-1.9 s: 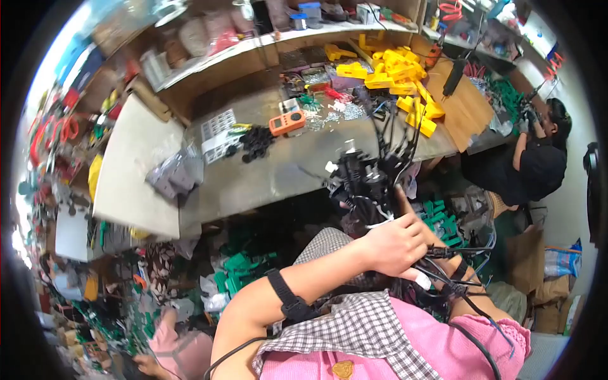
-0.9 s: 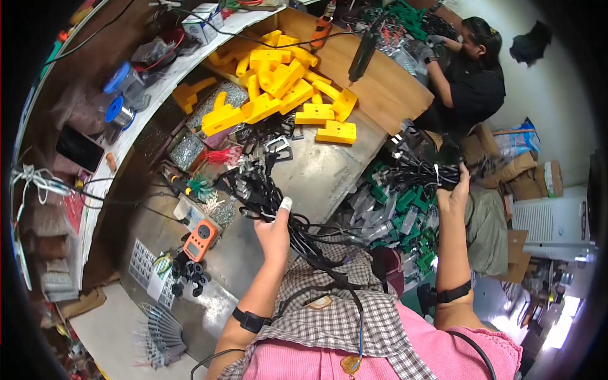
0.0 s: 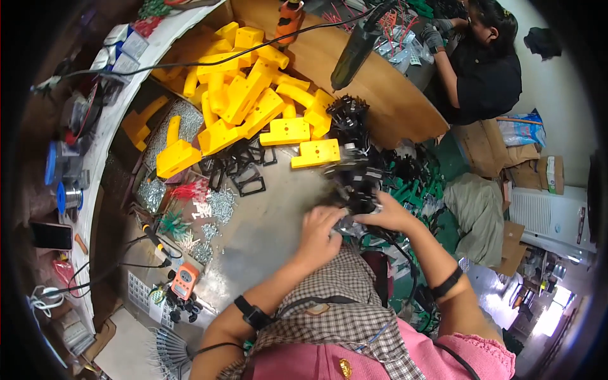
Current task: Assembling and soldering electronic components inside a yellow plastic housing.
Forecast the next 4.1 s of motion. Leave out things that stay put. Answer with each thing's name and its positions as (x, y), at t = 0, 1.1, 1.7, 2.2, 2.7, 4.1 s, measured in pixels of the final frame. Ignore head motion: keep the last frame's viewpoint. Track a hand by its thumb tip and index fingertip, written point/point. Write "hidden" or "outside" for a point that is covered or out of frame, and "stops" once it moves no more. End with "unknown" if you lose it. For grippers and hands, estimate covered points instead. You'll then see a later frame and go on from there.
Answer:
bundle of black power cords: (359, 185) (344, 150) (356, 164) stops
orange-handled scissors: (146, 3) (146, 3) (168, 5) (311, 104) (385, 196) (401, 179)
left hand: (331, 229)/(336, 207) (297, 205)/(288, 171) (232, 267)/(218, 253) (289, 250)/(287, 235) (351, 198)/(346, 192) (346, 172)/(338, 177)
right hand: (354, 223)/(355, 199) (354, 176)/(367, 140) outside (310, 121)/(314, 120) (382, 199)/(387, 213) (395, 179)/(403, 197)

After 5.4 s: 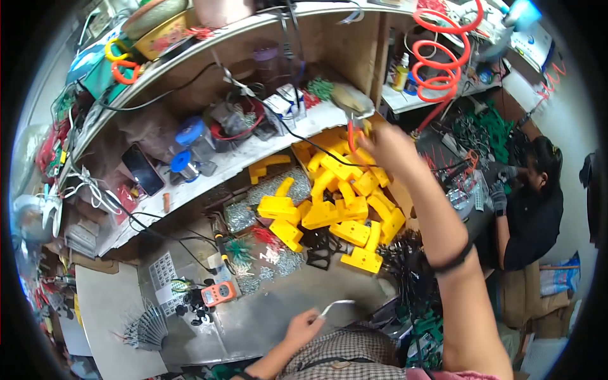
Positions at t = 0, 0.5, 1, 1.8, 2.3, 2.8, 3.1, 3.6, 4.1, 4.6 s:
orange-handled scissors: (353, 133) (312, 102) hidden hidden hidden hidden hidden hidden hidden hidden
stool with maroon cushion: hidden hidden hidden (351, 378) outside outside (357, 378) outside (340, 379) (330, 364)
left hand: (324, 319)/(321, 319) outside (282, 342)/(287, 324) (277, 349)/(281, 327) (274, 349)/(278, 326) (272, 347)/(279, 328) (270, 347)/(277, 328) (264, 347)/(271, 326) (275, 346)/(277, 324) (281, 347)/(284, 326)
right hand: (355, 149)/(373, 152) (336, 220)/(336, 213) (373, 372)/(375, 359) (316, 369)/(320, 357) (313, 356)/(315, 357) (314, 362)/(319, 361) (329, 371)/(335, 362) (324, 368)/(325, 368) (311, 357)/(314, 357) (297, 364)/(306, 364)

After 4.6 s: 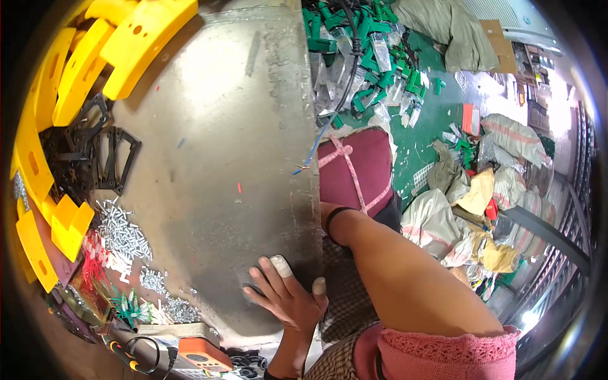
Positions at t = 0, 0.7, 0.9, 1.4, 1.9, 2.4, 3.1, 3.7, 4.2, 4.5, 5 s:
metal heating plate with wires: hidden hidden hidden hidden hidden hidden outside outside outside (243, 333) (216, 247)
left hand: (319, 278)/(274, 259) (328, 273)/(292, 255) (335, 275)/(306, 258) (340, 274)/(318, 251) (335, 261)/(302, 239) (307, 305)/(279, 321) outside outside outside (287, 312)/(241, 368) (268, 237)/(206, 288)
right hand: (338, 214)/(342, 202) (357, 201)/(361, 189) (357, 187)/(360, 175) (392, 170)/(396, 161) (416, 102)/(417, 94) (400, 52)/(399, 44) outside unknown

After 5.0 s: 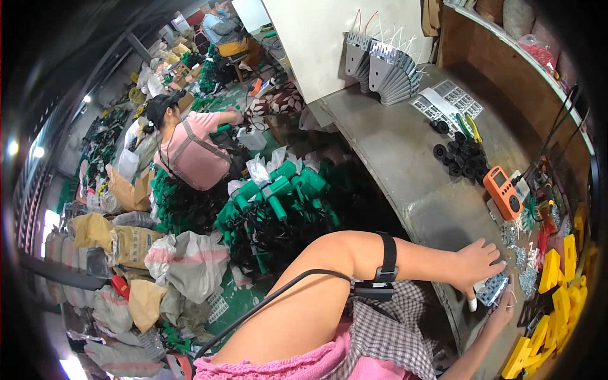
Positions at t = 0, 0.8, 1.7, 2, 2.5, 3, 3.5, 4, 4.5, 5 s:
metal heating plate with wires: (490, 287) (482, 296) (481, 297) (482, 297) (483, 301) (472, 286) (477, 272) (471, 257) (468, 265) (474, 267)
black plastic frame spacer: hidden hidden hidden hidden hidden hidden (540, 324) (505, 303) (492, 290) (498, 290)
left hand: (466, 304)/(500, 264) (462, 311)/(493, 274) (462, 311)/(491, 274) (463, 311)/(492, 275) (463, 313)/(493, 279) (455, 308)/(497, 280) (464, 299)/(500, 268) (481, 292)/(488, 293) (455, 301)/(501, 278) (460, 309)/(500, 278)
right hand: (510, 288)/(510, 277) (501, 296)/(505, 286) (498, 296)/(498, 289) (499, 297)/(499, 290) (499, 301)/(499, 292) (499, 336)/(513, 322) (522, 340)/(526, 338) (477, 316)/(487, 312) (485, 301)/(497, 292) (566, 260)/(586, 257)

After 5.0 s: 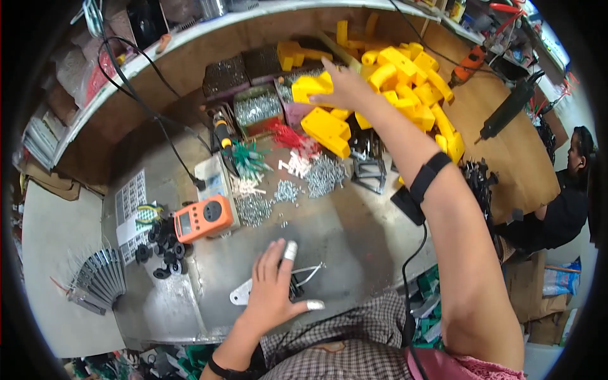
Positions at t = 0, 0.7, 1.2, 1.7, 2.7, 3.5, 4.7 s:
metal heating plate with wires: (266, 289) (272, 288) (278, 287) stops
yellow plastic housing with handle: (313, 88) (286, 301) (289, 264) (217, 255) (236, 265) (230, 277) (282, 236)
yellow plastic housing with handle: (328, 84) (365, 273) hidden hidden hidden hidden hidden
long metal screw: hidden hidden hidden hidden hidden (360, 230) (287, 274)
left hand: (315, 301)/(288, 250) (310, 318)/(301, 267) (287, 289)/(273, 245) (247, 269)/(240, 246) (272, 274)/(262, 248) (266, 288)/(265, 272) (247, 262)/(278, 246)
right hand: (314, 98)/(325, 55) (373, 307)/(351, 242) (316, 298)/(298, 269) (392, 162)/(393, 161) (372, 137)/(375, 132) (362, 229)/(370, 221) (290, 273)/(282, 264)

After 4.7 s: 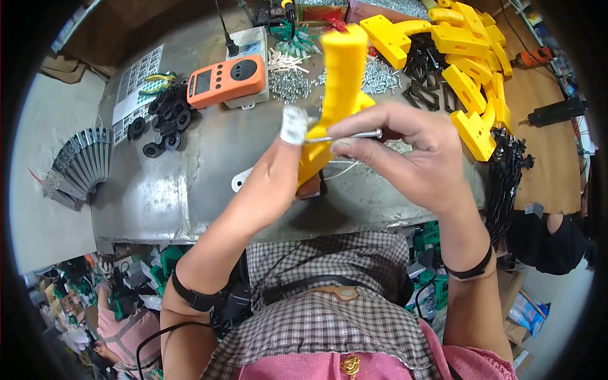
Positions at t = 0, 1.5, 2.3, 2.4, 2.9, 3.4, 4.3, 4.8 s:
metal heating plate with wires: (249, 180) (293, 182) (307, 188) (303, 191) (305, 190) (316, 186) (299, 196) (280, 176)
black plastic frame spacer: hidden (321, 168) hidden hidden hidden (335, 182) (321, 187) (316, 168)
yellow plastic housing with handle: (333, 109) (352, 157) (354, 173) (356, 170) (354, 169) (368, 168) (353, 168) (344, 157)
dark electric screwdriver: (557, 112) (557, 112) (557, 112) (557, 112) (556, 113) (548, 146) (435, 168) (433, 165)
left hand: (291, 111)/(320, 124) (317, 203)/(312, 132) (349, 152)/(352, 140) (344, 152)/(346, 144) (348, 150)/(348, 146) (365, 144)/(366, 137) (344, 148)/(352, 135) (300, 103)/(321, 94)
right hand: (352, 137)/(344, 121) (384, 156)/(363, 141) (364, 168)/(348, 158) (381, 165)/(362, 160) (556, 101)/(572, 120) (578, 143)/(566, 126) (478, 154)/(468, 136) (475, 152)/(462, 123)

